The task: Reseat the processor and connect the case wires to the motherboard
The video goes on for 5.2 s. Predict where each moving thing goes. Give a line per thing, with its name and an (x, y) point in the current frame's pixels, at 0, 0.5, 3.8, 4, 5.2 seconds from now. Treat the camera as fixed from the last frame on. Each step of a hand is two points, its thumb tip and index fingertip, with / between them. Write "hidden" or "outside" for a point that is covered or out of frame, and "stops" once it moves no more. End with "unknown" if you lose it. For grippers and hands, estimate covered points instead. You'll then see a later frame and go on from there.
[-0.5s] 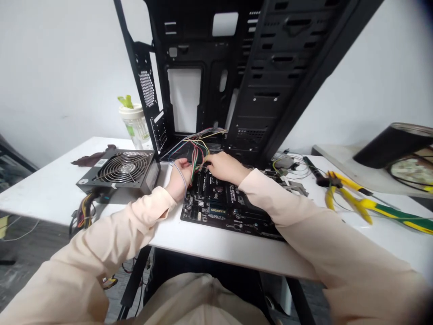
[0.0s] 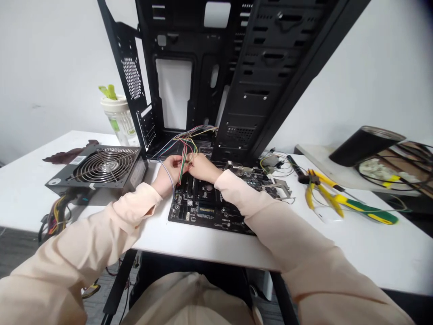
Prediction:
bundle of multicolored case wires: (185, 150) (187, 148) (203, 149) stops
right hand: (187, 166)/(178, 164) (187, 164)/(181, 163) (216, 203)/(210, 190) (216, 203)/(209, 190) (213, 191)/(207, 185)

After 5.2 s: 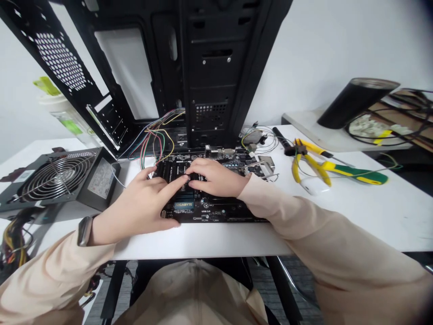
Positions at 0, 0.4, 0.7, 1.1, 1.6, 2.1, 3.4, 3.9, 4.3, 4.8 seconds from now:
left hand: (177, 214)/(186, 176) (177, 172)/(178, 178) (179, 173)/(177, 180) (182, 175)/(175, 182) (182, 177)/(177, 181) (183, 177)/(177, 180) (180, 182)/(174, 180) stops
right hand: (189, 182)/(184, 177) (186, 179)/(183, 179) (187, 175)/(183, 180) stops

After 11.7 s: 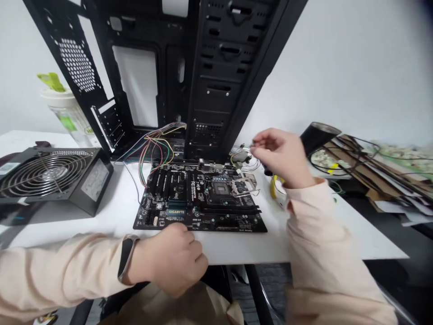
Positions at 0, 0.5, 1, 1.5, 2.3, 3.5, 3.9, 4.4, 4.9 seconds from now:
silver coin cell battery: (251, 147) (257, 186) hidden hidden hidden hidden hidden hidden hidden
left hand: (191, 275)/(190, 267) (183, 284)/(187, 272) (205, 257)/(207, 245) (202, 227)/(195, 196) (201, 233)/(191, 187) (200, 233)/(192, 187) (200, 234)/(191, 188) (200, 233)/(191, 187) (203, 237)/(193, 189)
right hand: (250, 152)/(250, 147) (258, 185)/(262, 189) (182, 174)/(183, 173) (159, 164)/(150, 162) (153, 163)/(146, 165) (153, 160)/(148, 164) (152, 160)/(145, 162) (152, 167)/(147, 167) (154, 170)/(152, 170)

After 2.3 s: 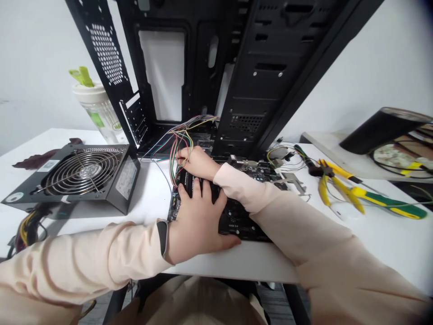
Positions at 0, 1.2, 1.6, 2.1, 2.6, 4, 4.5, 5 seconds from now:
right hand: (180, 160)/(173, 162) (180, 157)/(174, 161) (178, 156)/(171, 158) (179, 164)/(173, 164) (182, 167)/(180, 167) (182, 166)/(174, 160) stops

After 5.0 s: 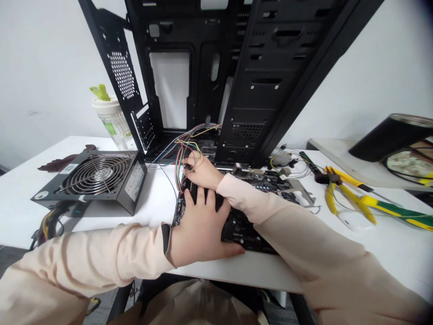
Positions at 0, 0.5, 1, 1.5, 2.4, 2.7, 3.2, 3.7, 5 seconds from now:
right hand: (184, 170)/(179, 165) (185, 171)/(181, 172) (183, 166)/(183, 172) (182, 170)/(185, 172) (188, 174)/(184, 176) (186, 175)/(182, 178) (187, 166)/(183, 173) (182, 172)/(187, 172) (199, 136)/(200, 145)

